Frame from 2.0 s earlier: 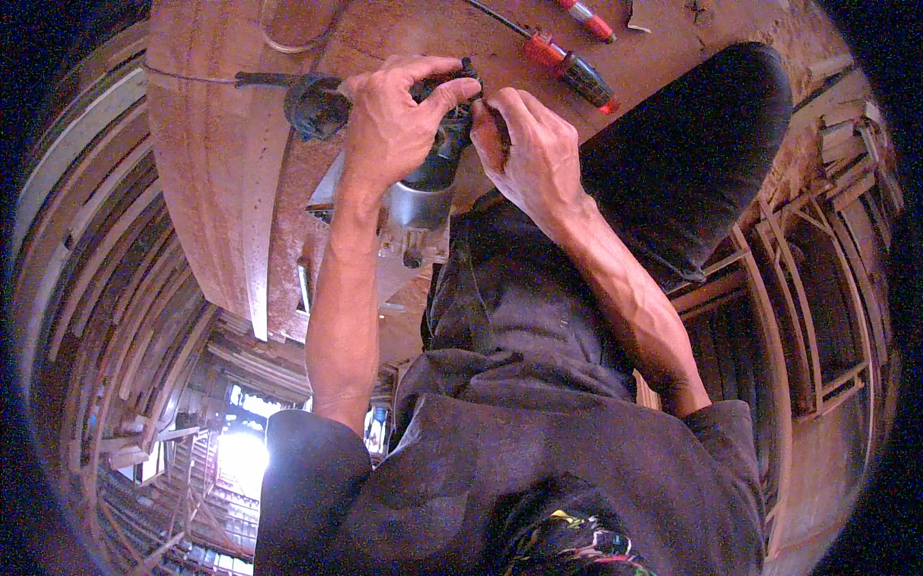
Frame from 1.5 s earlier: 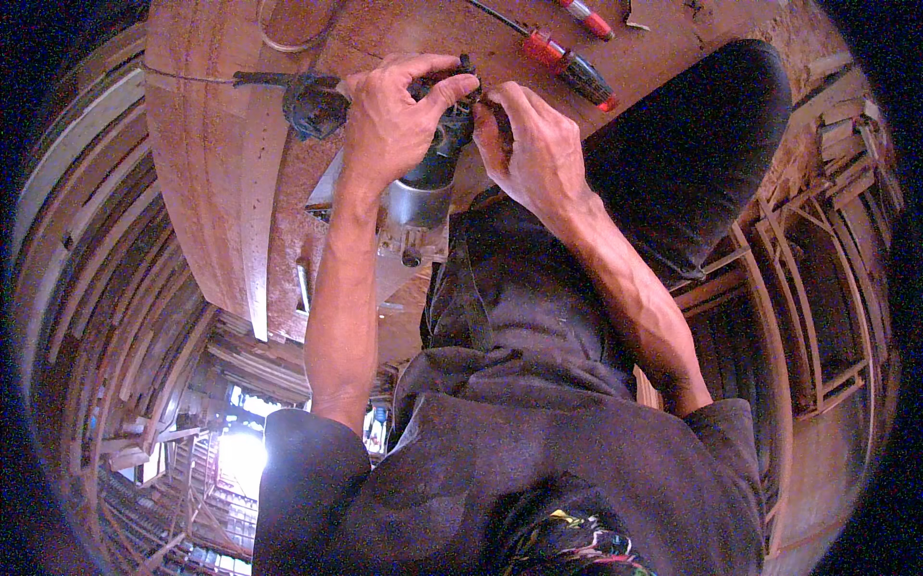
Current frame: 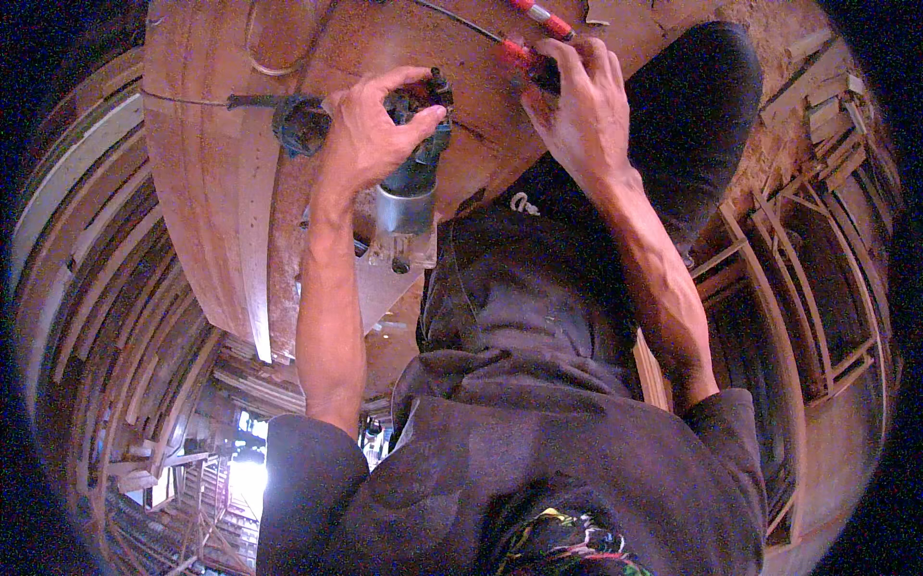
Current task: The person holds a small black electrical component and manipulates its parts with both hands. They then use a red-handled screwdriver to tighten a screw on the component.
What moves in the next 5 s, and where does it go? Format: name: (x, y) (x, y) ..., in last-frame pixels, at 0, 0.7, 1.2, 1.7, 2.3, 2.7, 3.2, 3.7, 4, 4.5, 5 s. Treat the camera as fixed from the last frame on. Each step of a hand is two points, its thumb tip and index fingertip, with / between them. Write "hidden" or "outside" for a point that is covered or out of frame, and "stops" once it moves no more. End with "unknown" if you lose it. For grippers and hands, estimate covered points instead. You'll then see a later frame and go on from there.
screwdriver with red and black handle: (521, 56) (576, 228) (573, 226) (585, 220) (585, 220) (580, 223) (576, 225) (568, 228) stops
right hand: (535, 89)/(545, 43) (592, 269)/(597, 215) (588, 269)/(594, 214) (613, 285)/(648, 232) (611, 287)/(647, 237) (611, 289)/(631, 261) (600, 288)/(633, 245) (596, 293)/(614, 261) (588, 300)/(617, 261) (589, 295)/(613, 260) (591, 294)/(616, 249)

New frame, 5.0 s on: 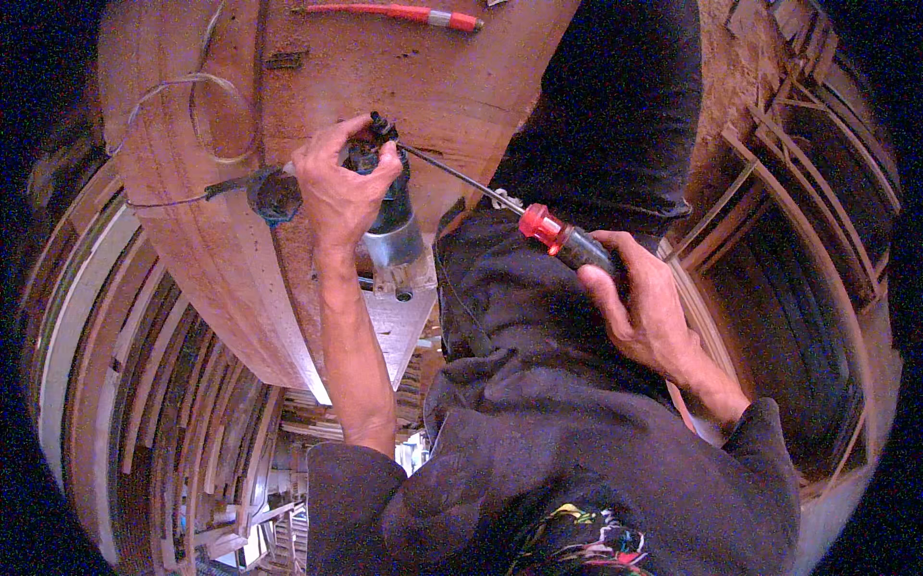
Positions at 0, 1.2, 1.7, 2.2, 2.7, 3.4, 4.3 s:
screwdriver with red and black handle: (537, 222) (536, 220) (536, 224) (543, 217) (558, 218) (519, 155) (452, 75)
small black electrical switch: (372, 135) (369, 136) (365, 135) (363, 133) (357, 131) (370, 139) (365, 163)
left hand: (389, 148)/(368, 121) (383, 144)/(367, 120) (387, 136)/(369, 125) (384, 136)/(367, 125) (381, 133)/(364, 123) (380, 145)/(368, 122) (370, 178)/(354, 152)
right hand: (583, 280)/(599, 225) (572, 280)/(591, 222) (564, 277)/(587, 227) (569, 267)/(593, 221) (586, 263)/(606, 224) (535, 212)/(535, 152) (409, 153)/(416, 138)

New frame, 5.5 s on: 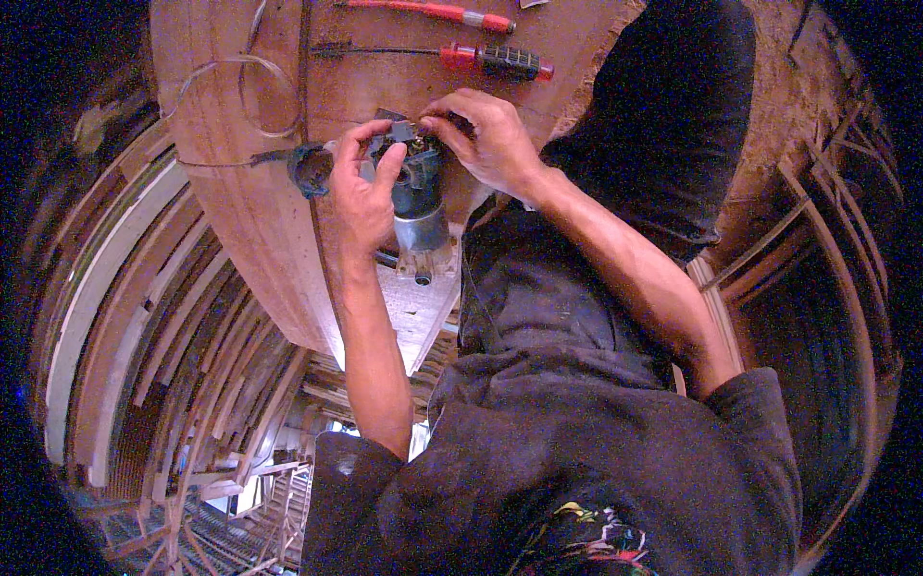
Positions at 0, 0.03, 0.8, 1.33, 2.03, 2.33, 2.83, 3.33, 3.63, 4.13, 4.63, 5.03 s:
small black electrical switch: (401, 132) (401, 130) (419, 129) (422, 127) (421, 128) (413, 125) (401, 118) (409, 116) (410, 113) (410, 115) (396, 122) (397, 126)
left hand: (402, 146)/(389, 125) (401, 145)/(388, 123) (437, 124)/(426, 112) (438, 122)/(431, 114) (442, 123)/(433, 108) (439, 124)/(425, 99) (421, 105)/(412, 99) (435, 115)/(422, 110) (439, 117)/(429, 111) (435, 117)/(426, 113) (426, 111)/(411, 111) (420, 121)/(410, 114)
right hand: (427, 126)/(428, 111) (427, 124)/(429, 109) (441, 109)/(462, 112) (468, 126)/(446, 102) (457, 117)/(465, 102) (473, 122)/(455, 92) (475, 121)/(451, 102) (450, 114)/(454, 108) (443, 116)/(453, 126) (461, 129)/(454, 111) (448, 125)/(445, 105) (443, 123)/(434, 104)

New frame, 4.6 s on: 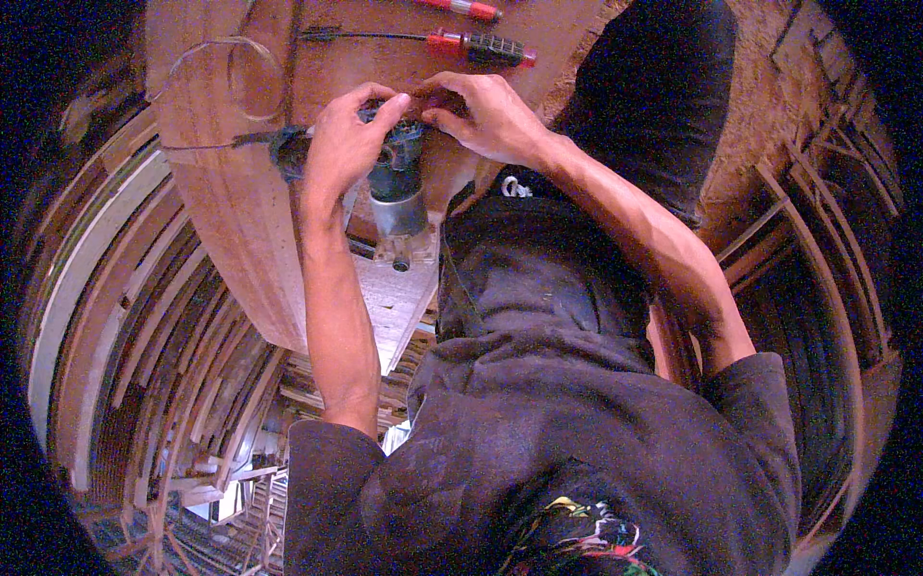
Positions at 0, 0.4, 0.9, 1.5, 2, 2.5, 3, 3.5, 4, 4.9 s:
small black electrical switch: (375, 111) (374, 114) (377, 113) (383, 115) (381, 114) (380, 115) (385, 112) (398, 110) (387, 109) hidden
left hand: (405, 99)/(392, 101) (397, 109)/(389, 103) (399, 110)/(392, 105) (392, 127)/(384, 104) (386, 122)/(375, 103) (385, 120)/(382, 99) (398, 100)/(396, 95) (416, 109)/(409, 104) (406, 109)/(403, 108) (414, 103)/(423, 99)
right hand: (425, 113)/(425, 95) (422, 112)/(414, 94) (429, 108)/(422, 88) (418, 104)/(424, 107) (411, 115)/(413, 107) (414, 104)/(419, 97) (439, 102)/(434, 93) (436, 100)/(443, 93) (435, 95)/(434, 81) (442, 108)/(458, 114)

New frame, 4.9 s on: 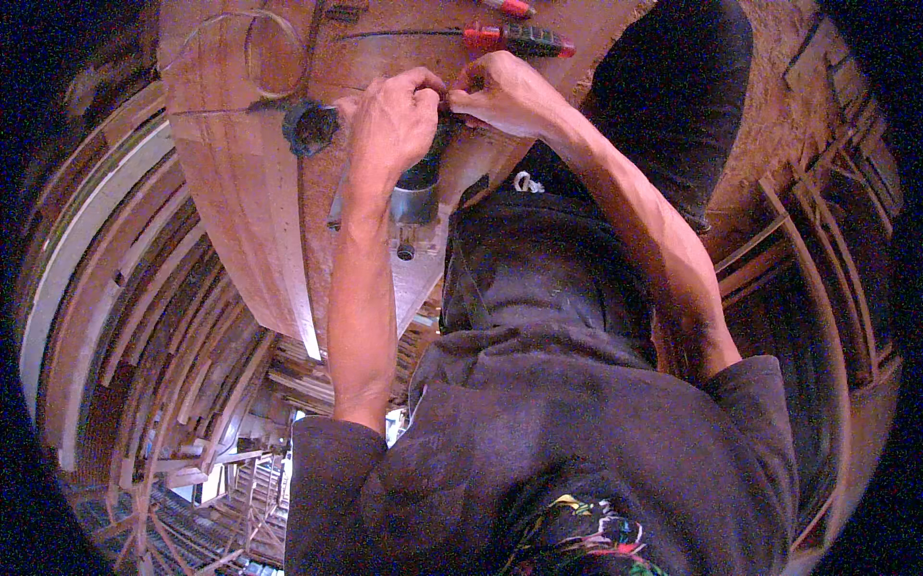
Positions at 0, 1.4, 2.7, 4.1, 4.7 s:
small black electrical switch: hidden (431, 89) (426, 92) (423, 111) (420, 117)
left hand: (426, 91)/(435, 88) (454, 100)/(449, 94) (452, 100)/(445, 94) (429, 116)/(409, 86) (417, 132)/(405, 108)
right hand: (453, 99)/(468, 105) (482, 84)/(486, 85) (463, 108)/(470, 93) (460, 112)/(462, 108) (442, 99)/(442, 90)

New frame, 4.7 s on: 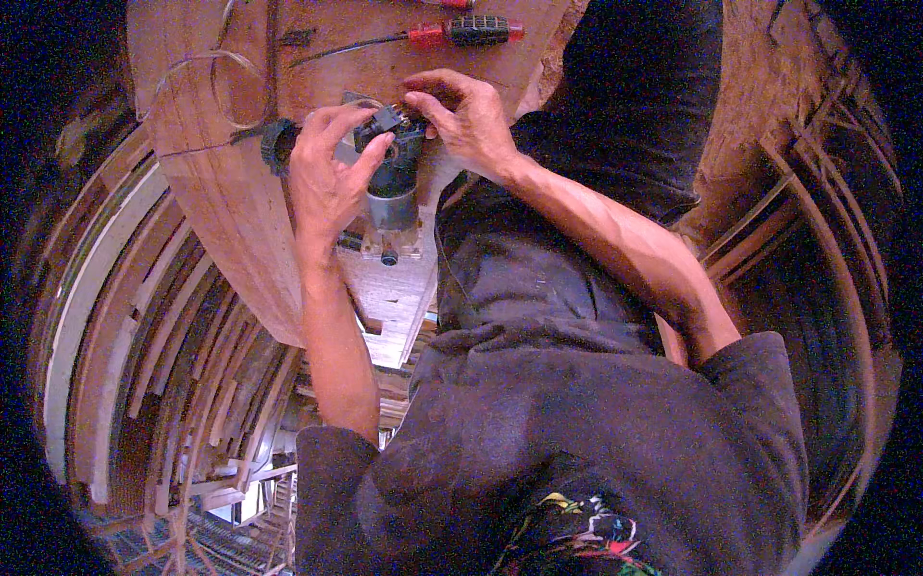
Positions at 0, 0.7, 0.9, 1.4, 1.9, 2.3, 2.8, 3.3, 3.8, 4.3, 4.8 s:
left hand: (384, 135)/(369, 113) (378, 126)/(359, 107) (377, 127)/(357, 107) (376, 130)/(358, 109) (375, 130)/(359, 112) (375, 129)/(360, 107) (375, 126)/(362, 103) (384, 114)/(368, 102) stops

